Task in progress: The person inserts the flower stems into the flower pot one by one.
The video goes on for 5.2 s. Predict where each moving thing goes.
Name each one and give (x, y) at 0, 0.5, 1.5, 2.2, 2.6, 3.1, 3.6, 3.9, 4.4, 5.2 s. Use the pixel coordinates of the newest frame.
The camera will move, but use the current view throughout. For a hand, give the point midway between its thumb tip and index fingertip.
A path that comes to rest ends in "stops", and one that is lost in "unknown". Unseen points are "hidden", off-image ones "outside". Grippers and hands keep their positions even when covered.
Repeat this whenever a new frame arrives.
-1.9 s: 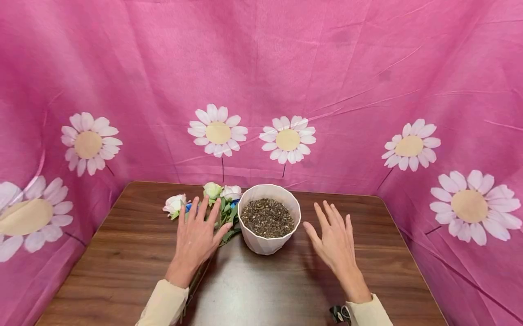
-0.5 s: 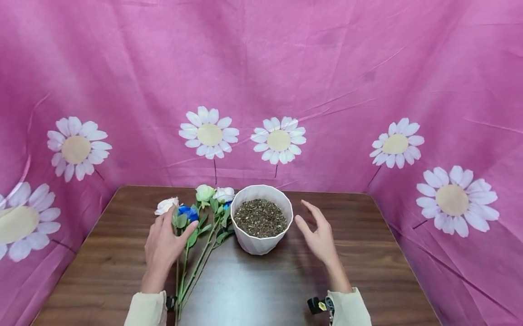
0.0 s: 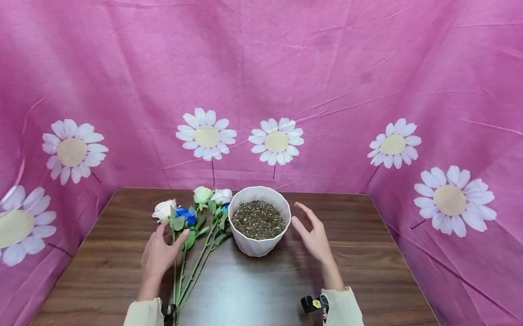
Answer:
pale pink rose: (172, 226) (172, 226) (171, 230) (166, 221) (167, 208) (169, 186) (178, 172) (180, 161) (205, 153) (243, 154)
left hand: (178, 228) (175, 239) (175, 241) (172, 224) (173, 210) (176, 191) (186, 179) (193, 172) (216, 163) (249, 166)

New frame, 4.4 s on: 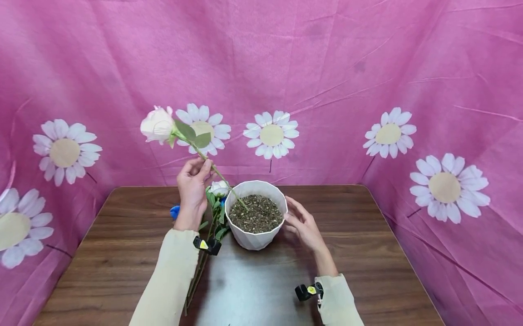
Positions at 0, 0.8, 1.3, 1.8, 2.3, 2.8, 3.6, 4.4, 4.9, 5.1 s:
pale pink rose: (196, 149) (236, 150) (246, 149) (247, 152) (249, 154) (253, 156) (244, 152) (240, 146) stops
left hand: (210, 160) (244, 161) (253, 162) (255, 166) (257, 169) (260, 170) (247, 169) (213, 179) (210, 198) (211, 206)

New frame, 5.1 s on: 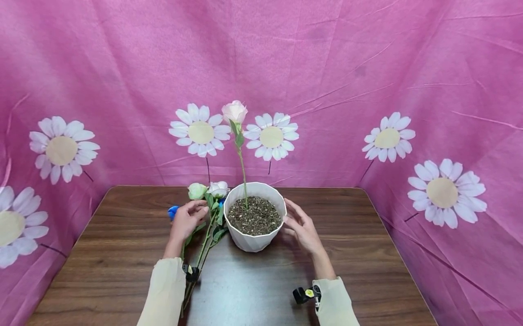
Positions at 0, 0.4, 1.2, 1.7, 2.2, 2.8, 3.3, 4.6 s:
white rose: (214, 208) (214, 208) (214, 208) (213, 209) (207, 200) (199, 195) (187, 180) (181, 153)
left hand: (210, 207) (214, 222) (214, 228) (213, 228) (212, 214) (204, 203) (198, 191) (199, 165)

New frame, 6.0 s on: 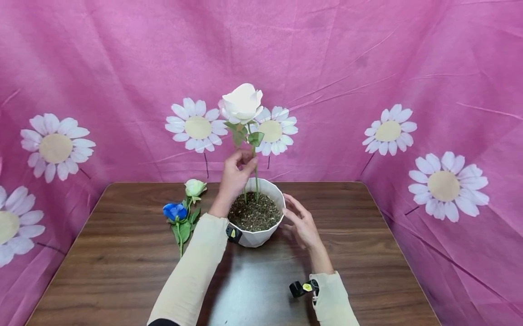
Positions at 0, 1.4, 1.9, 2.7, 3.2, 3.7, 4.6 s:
white rose: (252, 145) (263, 153) (249, 148) (258, 146) (255, 140) stops
left hand: (261, 158) (267, 170) (259, 168) (263, 170) (249, 174) (225, 178) (192, 204)

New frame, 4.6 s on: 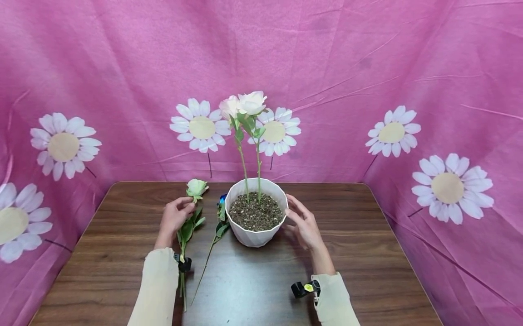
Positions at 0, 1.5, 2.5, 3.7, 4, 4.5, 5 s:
pale green rose: (193, 205) (191, 212) (196, 199) (172, 156) (181, 150) (207, 147) (237, 149)
left hand: (195, 203) (188, 238) (197, 213) (195, 177) (205, 172) (221, 169) (237, 174)

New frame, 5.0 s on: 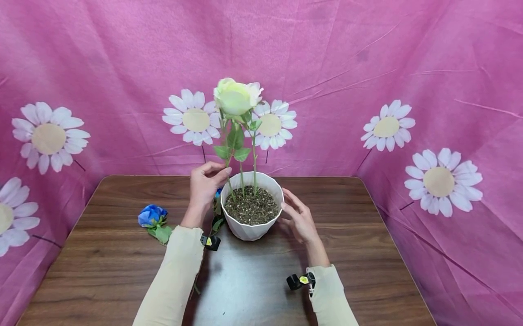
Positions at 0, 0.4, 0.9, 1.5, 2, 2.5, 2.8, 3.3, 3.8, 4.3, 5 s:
pale green rose: (233, 143) (237, 148) (240, 152) (243, 151) (243, 143) stops
dark blue rose with thin stem: (217, 220) (217, 220) (217, 220) (217, 220) (217, 220) (217, 220) (217, 220) (216, 220) (212, 211) (202, 201) (187, 191)
left hand: (233, 168) (237, 171) (239, 177) (240, 177) (223, 177) (213, 204) (212, 219) (216, 232) (216, 221) (209, 209) (199, 198)

